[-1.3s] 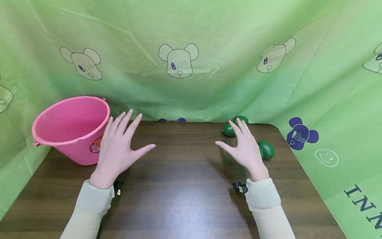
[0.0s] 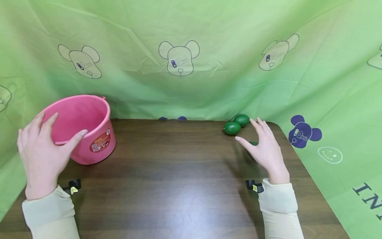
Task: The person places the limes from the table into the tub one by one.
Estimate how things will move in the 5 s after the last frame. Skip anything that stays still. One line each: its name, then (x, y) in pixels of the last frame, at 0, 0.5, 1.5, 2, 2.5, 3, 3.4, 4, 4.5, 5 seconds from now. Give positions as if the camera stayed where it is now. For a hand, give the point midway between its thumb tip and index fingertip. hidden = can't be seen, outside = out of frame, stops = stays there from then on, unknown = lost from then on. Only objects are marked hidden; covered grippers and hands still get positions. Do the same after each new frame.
pink plastic bucket: (78, 129) (78, 129) (78, 128) (79, 127) (90, 125) (111, 123) (133, 127) (154, 132) (169, 138) (182, 147)
left hand: (79, 123) (85, 132) (94, 138) (99, 135) (110, 134) (128, 138) (146, 145) (163, 155) (175, 165) (184, 174)
right hand: (255, 128) (260, 130) (262, 138) (261, 143) stops

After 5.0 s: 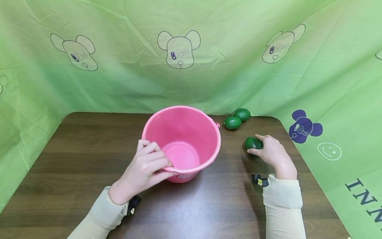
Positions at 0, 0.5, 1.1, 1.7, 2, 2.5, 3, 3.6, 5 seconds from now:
pink plastic bucket: (181, 143) (187, 149) stops
green lime: (253, 145) (253, 145) (253, 145) (253, 145) (251, 146) (248, 147) (243, 146) (243, 146) (244, 137)
left hand: (183, 171) (186, 175) (185, 180) (182, 152) (180, 151) (178, 150) unknown
right hand: (262, 142) (262, 142) (261, 143) (261, 142) (260, 142) (255, 144) (249, 144) (248, 144) (249, 134)

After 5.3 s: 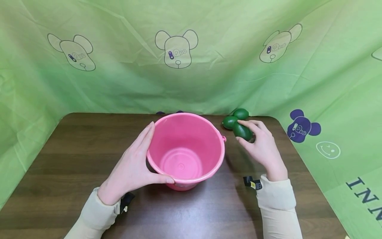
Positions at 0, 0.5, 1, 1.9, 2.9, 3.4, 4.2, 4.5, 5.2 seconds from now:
green lime: (243, 132) (245, 129) (246, 126) (249, 121) (242, 117) (237, 118) (227, 122) (221, 125) (213, 129)
right hand: (248, 129) (251, 126) (252, 125) (257, 123) (248, 119) (244, 120) (234, 126) (228, 128) (220, 132)

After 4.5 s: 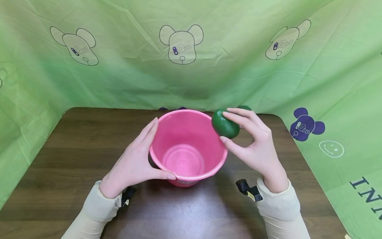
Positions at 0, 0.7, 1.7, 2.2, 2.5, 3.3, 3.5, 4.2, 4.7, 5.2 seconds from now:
green lime: (226, 124) (217, 128) (210, 135) (207, 139) (207, 140) (206, 142) (206, 142) (176, 164) stops
right hand: (233, 127) (225, 131) (218, 138) (214, 143) (214, 144) (213, 145) (213, 145) (213, 146) (213, 146) (218, 141)

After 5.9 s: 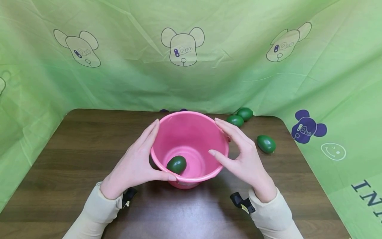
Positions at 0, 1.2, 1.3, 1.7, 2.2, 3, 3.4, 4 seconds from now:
right hand: (223, 138) (234, 132) (236, 131) (242, 127) (250, 125) (266, 122) (273, 120) (279, 121)

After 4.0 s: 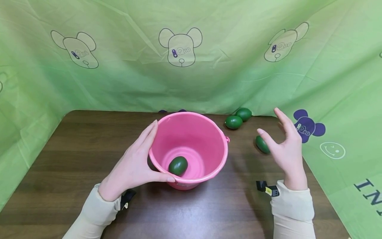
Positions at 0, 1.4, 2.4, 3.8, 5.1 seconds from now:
right hand: (277, 120) (279, 122) (280, 125) (275, 132) (269, 136)

